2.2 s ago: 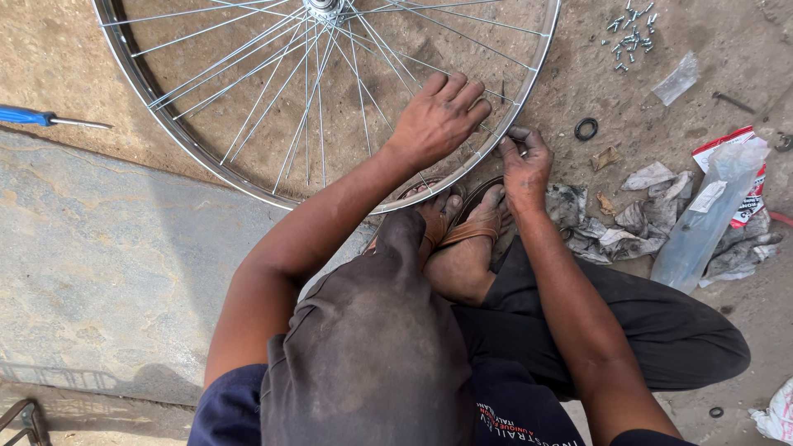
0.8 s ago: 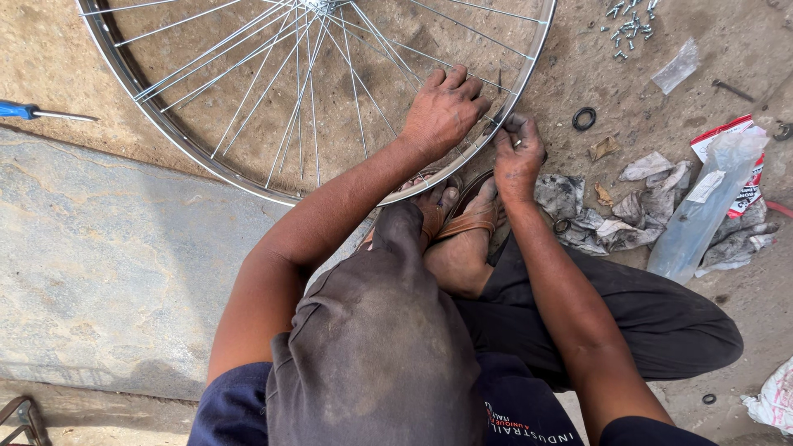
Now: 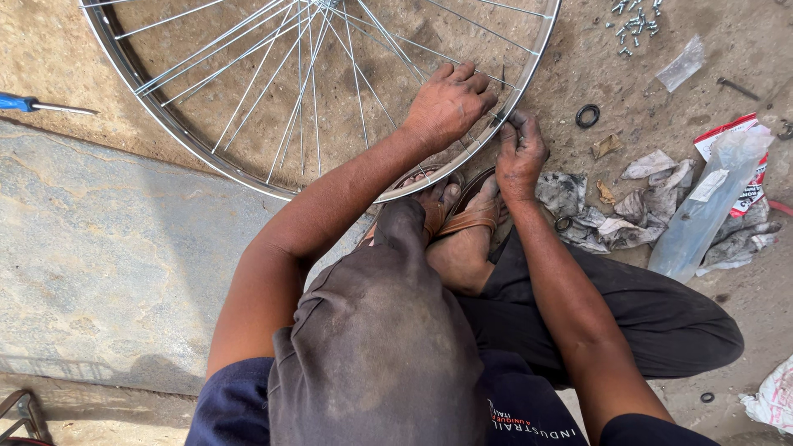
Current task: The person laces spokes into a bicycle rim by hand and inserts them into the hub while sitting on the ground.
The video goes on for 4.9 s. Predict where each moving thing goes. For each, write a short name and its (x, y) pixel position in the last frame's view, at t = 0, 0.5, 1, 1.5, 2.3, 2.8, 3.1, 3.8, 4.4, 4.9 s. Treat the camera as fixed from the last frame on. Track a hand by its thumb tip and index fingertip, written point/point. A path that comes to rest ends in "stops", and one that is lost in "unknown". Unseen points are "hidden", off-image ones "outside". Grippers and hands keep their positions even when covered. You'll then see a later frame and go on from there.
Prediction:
left hand: (479, 106)/(482, 103) (480, 99)/(497, 75) (476, 99)/(494, 70) (478, 105)/(488, 82) (474, 102)/(477, 84) (476, 102)/(480, 83) (478, 104)/(480, 82) (476, 102)/(476, 82) (479, 92)/(476, 76) unknown
right hand: (505, 125)/(507, 115) (504, 124)/(506, 116) (504, 120)/(508, 111) (506, 121)/(511, 114) (519, 107)/(502, 108) (515, 111)/(501, 110) (514, 111)/(503, 108) (510, 109)/(499, 107) (514, 104)/(504, 102) (667, 43)/(668, 41)

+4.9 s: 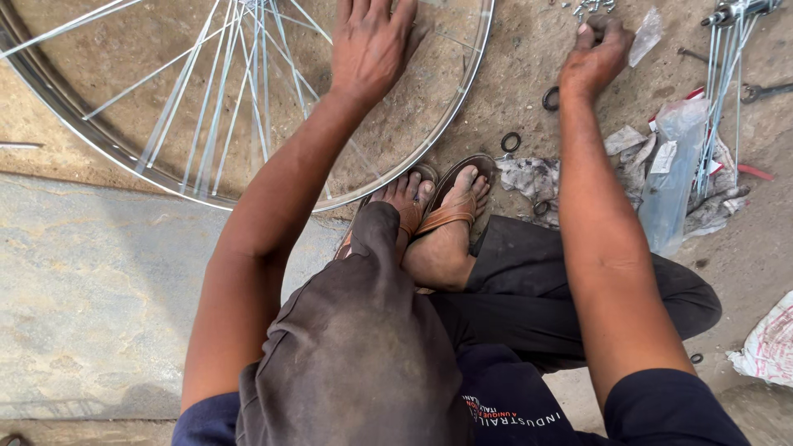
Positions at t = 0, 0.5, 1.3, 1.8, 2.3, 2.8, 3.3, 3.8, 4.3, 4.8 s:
right hand: (608, 25)/(609, 23) (570, 29)/(572, 25) (479, 51)/(478, 45) (474, 56)/(477, 54) (474, 50)/(478, 46) stops

